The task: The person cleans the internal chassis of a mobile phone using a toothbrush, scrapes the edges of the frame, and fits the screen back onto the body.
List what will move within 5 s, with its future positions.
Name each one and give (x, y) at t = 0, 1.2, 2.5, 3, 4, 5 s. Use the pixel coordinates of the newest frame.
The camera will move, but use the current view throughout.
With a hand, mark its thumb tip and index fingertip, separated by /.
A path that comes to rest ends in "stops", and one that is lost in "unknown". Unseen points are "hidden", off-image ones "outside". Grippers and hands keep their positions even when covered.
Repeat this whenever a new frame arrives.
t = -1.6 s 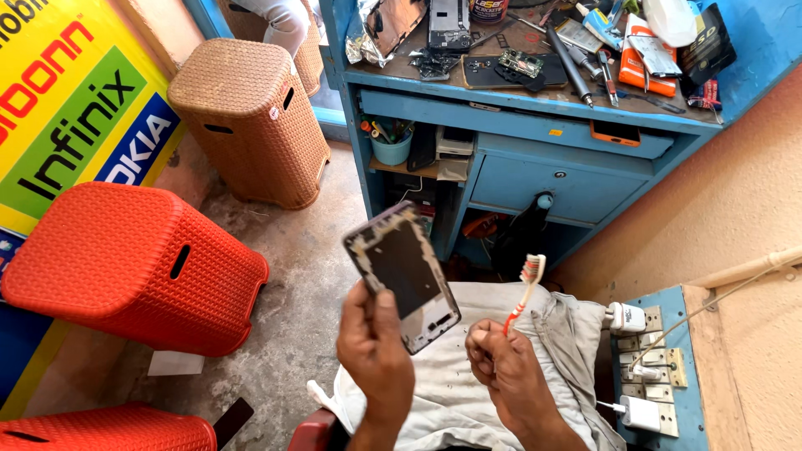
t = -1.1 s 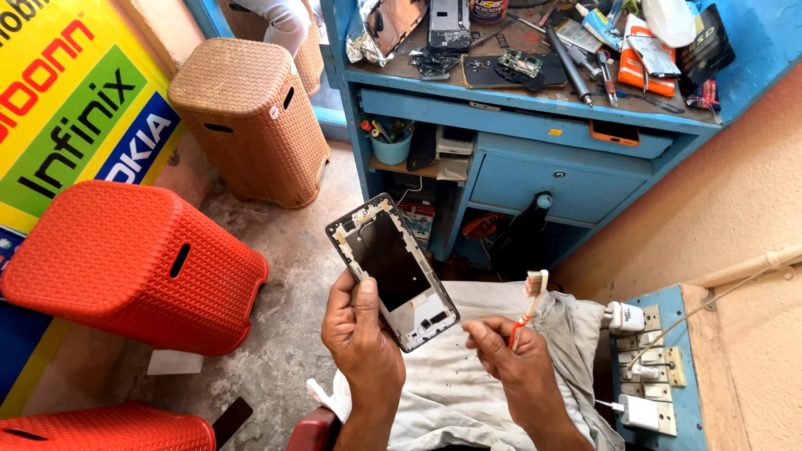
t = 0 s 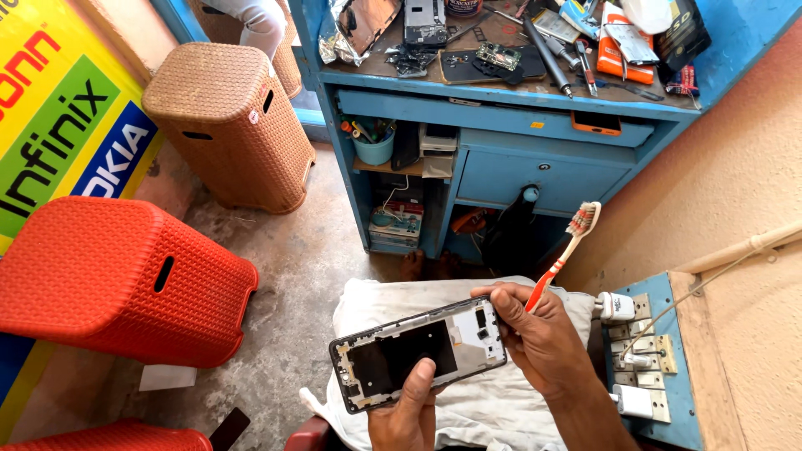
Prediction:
bare phone chassis: (419, 353) (457, 344) (473, 351) (464, 368) stops
red and white toothbrush: (558, 264) (547, 256) (501, 299) (503, 314) (500, 322) (503, 323)
left hand: (425, 363)/(402, 326) (401, 374)/(411, 327) (466, 361)/(463, 329) (458, 377)/(455, 338) (455, 381)/(453, 342) (456, 383)/(452, 343)
right hand: (502, 292)/(478, 296) (507, 281)/(493, 275) (487, 311)/(486, 303) (482, 320)/(483, 313) (474, 328)/(475, 319) (475, 327)/(476, 312)

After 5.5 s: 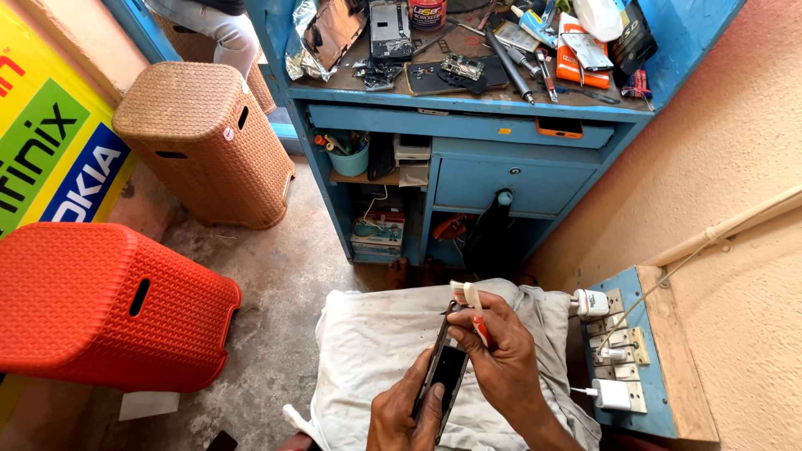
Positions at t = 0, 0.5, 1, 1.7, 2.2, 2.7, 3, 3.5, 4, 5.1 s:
bare phone chassis: (444, 372) (441, 370) (440, 363) (439, 372) (436, 363) (410, 362) (440, 344) (447, 321) (447, 331) (460, 401)
red and white toothbrush: (479, 321) (530, 309) (423, 416) (544, 289) (581, 271) (562, 71) (553, 55) (540, 69) stops
left hand: (437, 385)/(431, 344) (429, 377)/(426, 345) (427, 388)/(423, 347) (416, 378)/(421, 347) (429, 401)/(442, 372) (397, 372)/(390, 346) (420, 359)/(418, 339) (433, 357)/(432, 344) (389, 348)/(399, 328) (431, 420)/(433, 401)
right hand: (451, 331)/(451, 318) (466, 323)/(469, 319) (420, 399)/(420, 376) (507, 310)/(495, 304) (541, 284)/(531, 282) (561, 113)/(570, 91) (555, 80)/(573, 59) (482, 293)/(464, 280) (495, 335)/(477, 317) (490, 417)/(470, 394)

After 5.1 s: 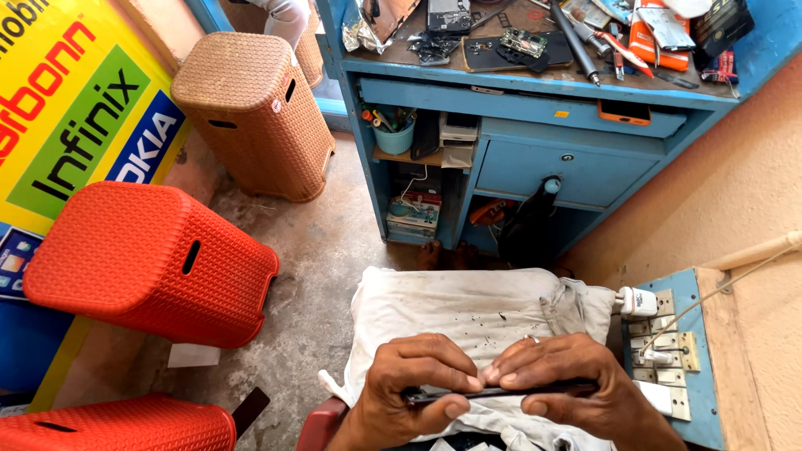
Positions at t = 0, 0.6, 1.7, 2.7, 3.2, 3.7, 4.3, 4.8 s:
bare phone chassis: (499, 392) (506, 400) (508, 420) (517, 439) (526, 447) outside (533, 416) (510, 389)
left hand: (469, 408)/(472, 389) (481, 424)/(480, 393) (476, 426)/(484, 410) outside/(494, 435) outside/(499, 444) outside/(519, 444) outside/(478, 408) (484, 417)/(478, 381)
right hand: (528, 411)/(508, 386) (537, 419)/(507, 396) (531, 447)/(504, 415) outside/(519, 427) outside/(532, 438) outside/(537, 439) outside/(554, 404) (530, 408)/(530, 381)

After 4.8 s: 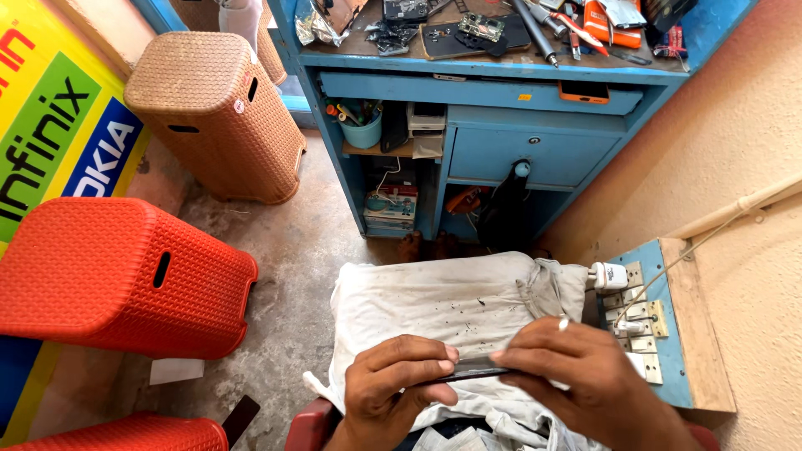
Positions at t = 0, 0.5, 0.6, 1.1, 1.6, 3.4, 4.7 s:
bare phone chassis: (482, 370) (485, 373) (486, 377) (487, 376) (478, 393) hidden (475, 404)
left hand: (458, 399)/(451, 365) (477, 370)/(462, 367) (476, 384)/(464, 374) (483, 365)/(477, 373) (489, 389)/(477, 388) (489, 383)/(473, 383) (488, 422)/(471, 405)
right hand: (504, 387)/(501, 360) (484, 374)/(486, 366) (487, 382)/(491, 371) (482, 387)/(493, 374) (481, 398)/(491, 388) (487, 365)/(494, 358) (481, 407)/(491, 392)

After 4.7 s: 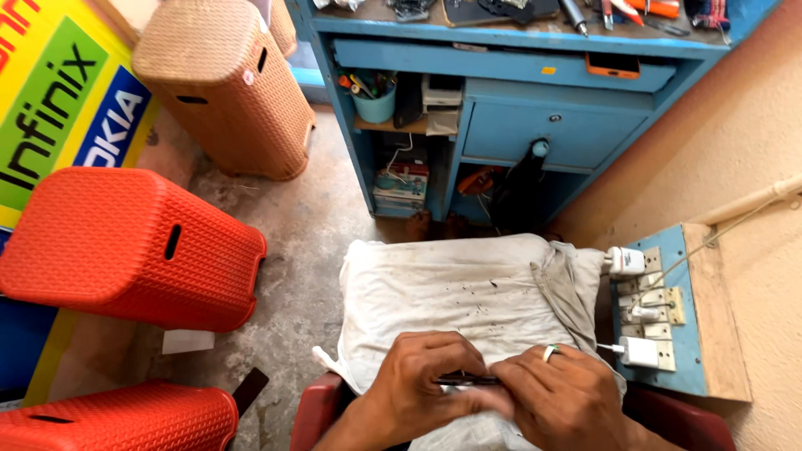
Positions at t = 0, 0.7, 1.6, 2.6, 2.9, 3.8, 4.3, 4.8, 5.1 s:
bare phone chassis: (482, 380) (476, 334) (482, 322) (478, 327) (484, 308) (478, 305) (488, 282) (478, 262) (472, 259)
left hand: (496, 398)/(479, 380) (429, 351)/(424, 337) (455, 350)/(452, 314) (461, 356)/(451, 321) (422, 343)/(418, 314) (407, 335)/(405, 316) (423, 332)/(426, 285) (410, 283)/(415, 269) (404, 279)/(411, 263)
right hand: (489, 382)/(499, 368) (541, 344)/(537, 323) (538, 322)/(539, 305) (532, 322)/(531, 304) (549, 308)/(548, 290) (547, 310)/(547, 288) (544, 258)/(525, 245) (538, 266)/(533, 239) (535, 263)/(531, 238)

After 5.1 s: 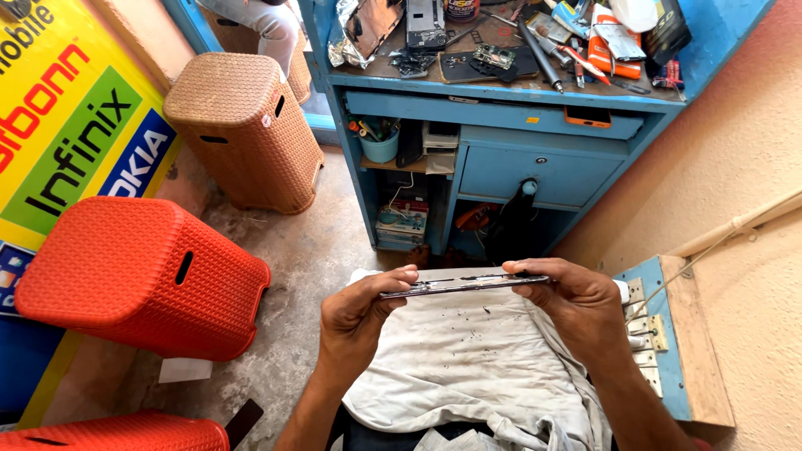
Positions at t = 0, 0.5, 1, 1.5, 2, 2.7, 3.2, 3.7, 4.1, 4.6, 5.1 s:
bare phone chassis: (465, 284) (466, 278) (465, 266) (459, 272) (455, 281) (428, 301) (432, 303) (433, 304) (430, 303) (432, 303) (438, 304)
left hand: (402, 300)/(409, 285) (409, 302)/(416, 287) (406, 288)/(414, 271) (403, 292)/(415, 281) (407, 296)/(424, 291) (390, 252)/(415, 219) (397, 250)/(434, 226) (399, 248)/(438, 228) (398, 244)/(435, 224) (403, 244)/(440, 222) (408, 245)/(446, 226)
right hand: (522, 291)/(518, 267) (525, 282)/(523, 261) (524, 269)/(522, 246) (493, 306)/(504, 266) (490, 306)/(500, 291) (443, 327)/(442, 309) (427, 318)/(424, 306) (430, 322)/(426, 308) (428, 326)/(425, 312) (431, 328)/(429, 315) (434, 325)/(431, 318)

